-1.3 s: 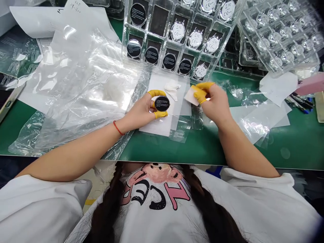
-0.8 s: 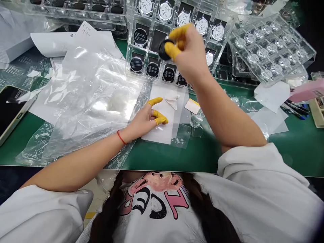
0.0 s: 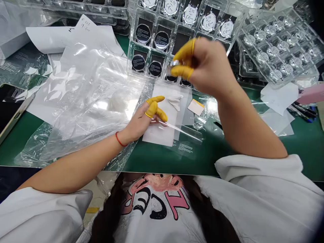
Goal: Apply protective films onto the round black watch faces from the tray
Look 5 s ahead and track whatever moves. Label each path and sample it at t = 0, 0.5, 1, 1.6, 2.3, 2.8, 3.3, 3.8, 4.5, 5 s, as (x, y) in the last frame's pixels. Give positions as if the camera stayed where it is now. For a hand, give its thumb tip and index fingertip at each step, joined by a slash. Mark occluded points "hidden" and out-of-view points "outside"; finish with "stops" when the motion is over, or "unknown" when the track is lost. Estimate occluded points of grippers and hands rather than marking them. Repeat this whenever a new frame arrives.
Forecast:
round black-faced watch: (175, 66) (165, 118) (163, 118) (166, 117) (162, 113) (165, 114) (159, 105) (159, 107) (154, 99) (154, 98)
small white wiping cloth: (174, 103) (174, 103) (174, 103) (173, 101) (165, 114) (169, 100) hidden hidden (177, 106) (177, 106)
clear printed film backing sheet: (182, 138) (183, 146) (184, 142) (185, 138) hidden hidden hidden hidden (175, 103) (176, 104)
left hand: (162, 104)/(165, 101) (174, 130)/(173, 105) (174, 131)/(167, 109) (172, 128)/(165, 108) (169, 125)/(163, 105) (174, 126)/(164, 105) (169, 116)/(158, 95) (168, 119)/(159, 96) (166, 114)/(151, 85) (166, 112)/(153, 86)
right hand: (167, 74)/(171, 71) (169, 117)/(166, 117) (171, 117)/(169, 119) (174, 101)/(171, 99) (165, 121)/(161, 119) (172, 101)/(167, 99) (177, 123)/(165, 105) (178, 126)/(163, 118) (182, 105)/(180, 94) (193, 100)/(194, 99)

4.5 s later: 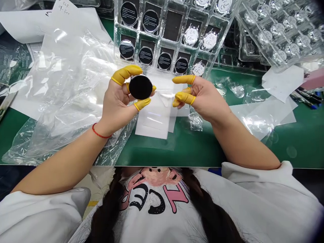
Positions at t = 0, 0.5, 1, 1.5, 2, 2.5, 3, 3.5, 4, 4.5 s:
round black-faced watch: (141, 87) (142, 87) (160, 104) (160, 105) stops
small yellow and white squeegee: (193, 96) (193, 96) (193, 96) (193, 96) (193, 96) (193, 96) (193, 96) (182, 95) (163, 92) (162, 112)
clear printed film backing sheet: (165, 91) (168, 93) hidden hidden hidden hidden (176, 108) (176, 109) hidden hidden
left hand: (154, 103)/(138, 72) (156, 102)/(142, 74) (169, 120)/(162, 94) (168, 119)/(162, 94) (169, 118)/(164, 95) (169, 119)/(162, 95) (167, 118)/(161, 95) (164, 117)/(160, 97) (164, 117)/(160, 98) (166, 118)/(163, 99)
right hand: (174, 94)/(172, 82) (185, 87)/(186, 86) (159, 96)/(162, 101) (160, 97)/(165, 100) (159, 98)/(165, 101) (159, 98)/(164, 101) (178, 99)/(182, 95) (183, 97)/(182, 97) (164, 92)/(162, 94) (166, 110)/(161, 108)

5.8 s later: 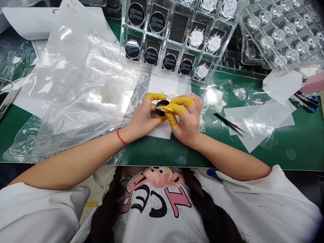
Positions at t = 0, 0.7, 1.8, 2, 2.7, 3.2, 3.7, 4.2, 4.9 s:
round black-faced watch: (162, 107) (164, 109) (186, 14) (178, 29) stops
round black-faced watch: (196, 38) (196, 38) (196, 38) (196, 38) (163, 106) (164, 111) (162, 109) (159, 106) (159, 104)
small yellow and white squeegee: (165, 109) (173, 94) (202, 98) (202, 98) (202, 98) (202, 98) (202, 98) (202, 98) hidden
small white wiping cloth: (173, 96) (173, 96) (173, 96) (173, 96) (173, 96) (173, 96) (169, 92) (163, 101) (167, 90)
clear printed film backing sheet: hidden hidden (176, 111) (178, 110) (190, 130) (185, 129) (185, 126) hidden hidden
left hand: (169, 118)/(163, 101) (171, 119)/(166, 100) (159, 97)/(151, 79) (150, 88)/(147, 80) (168, 105)/(168, 98) (174, 125)/(172, 102) (172, 122)/(165, 101) (170, 118)/(161, 96) (170, 116)/(160, 93)
right hand: (168, 112)/(166, 109) (180, 94)/(176, 91) (183, 15)/(185, 7) (187, 16)/(188, 13) (170, 102)/(168, 100) (184, 104)/(184, 104) (167, 93)/(166, 90) (163, 103)/(157, 102) (169, 88)/(165, 87)

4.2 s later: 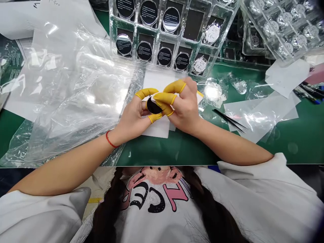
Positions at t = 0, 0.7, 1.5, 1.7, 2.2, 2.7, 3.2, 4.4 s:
round black-faced watch: (155, 105) (155, 103) (148, 96) (156, 101) (158, 103) stops
small yellow and white squeegee: (199, 97) hidden hidden hidden hidden hidden hidden (164, 89)
small white wiping cloth: (157, 99) (162, 87) (169, 90) stops
left hand: (165, 117)/(155, 94) (166, 115)/(155, 91) (161, 111)/(148, 83) (166, 116)/(156, 90) (168, 118)/(160, 92) (167, 118)/(160, 92) (168, 118)/(160, 92) (164, 118)/(162, 97)
right hand: (158, 102)/(152, 101) (164, 85)/(161, 83) (174, 89)/(177, 92) (163, 90)/(171, 97) (160, 97)/(165, 99) (159, 97)/(163, 99) (160, 96)/(163, 98) (166, 92)/(164, 91)

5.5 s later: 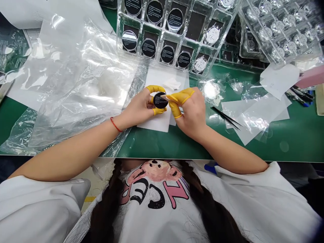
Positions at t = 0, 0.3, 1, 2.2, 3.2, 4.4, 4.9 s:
round black-faced watch: (160, 101) (160, 101) (166, 95) (195, 27) stops
round black-faced watch: (212, 36) (212, 36) (212, 36) (165, 92) (155, 96) (156, 96) (161, 96)
small yellow and white squeegee: (169, 99) (167, 90) hidden hidden (190, 90) (190, 90) hidden
small white wiping cloth: (172, 84) (172, 84) (172, 84) (172, 84) (172, 84) (156, 97) (172, 76)
left hand: (165, 113)/(163, 93) (164, 114)/(164, 94) (166, 111)/(163, 86) (162, 95)/(162, 86) (163, 109)/(161, 89) (166, 112)/(158, 90) (167, 107)/(158, 87)
right hand: (173, 102)/(169, 98) (171, 93)/(166, 92) (167, 85)/(166, 76) (166, 91)/(162, 88) (206, 88)/(204, 82) (157, 107)/(151, 107) (173, 79)/(169, 76)

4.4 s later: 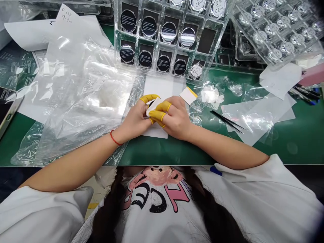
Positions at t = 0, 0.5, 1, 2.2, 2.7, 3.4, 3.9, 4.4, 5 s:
round black-faced watch: (153, 106) (157, 106) (157, 104) (162, 109) (161, 110) (162, 109) (161, 109) (161, 108) (159, 107)
small yellow and white squeegee: (188, 95) hidden hidden hidden hidden hidden hidden hidden (187, 87)
small white wiping cloth: (154, 106) (168, 84) (169, 88) stops
right hand: (155, 115)/(150, 115) (170, 87)/(166, 84) (171, 96)/(167, 96) (164, 102)/(167, 104) (164, 102)/(166, 102) (166, 102)/(166, 102) (165, 102)/(166, 102) (168, 99)/(169, 98) (188, 94)/(186, 92)

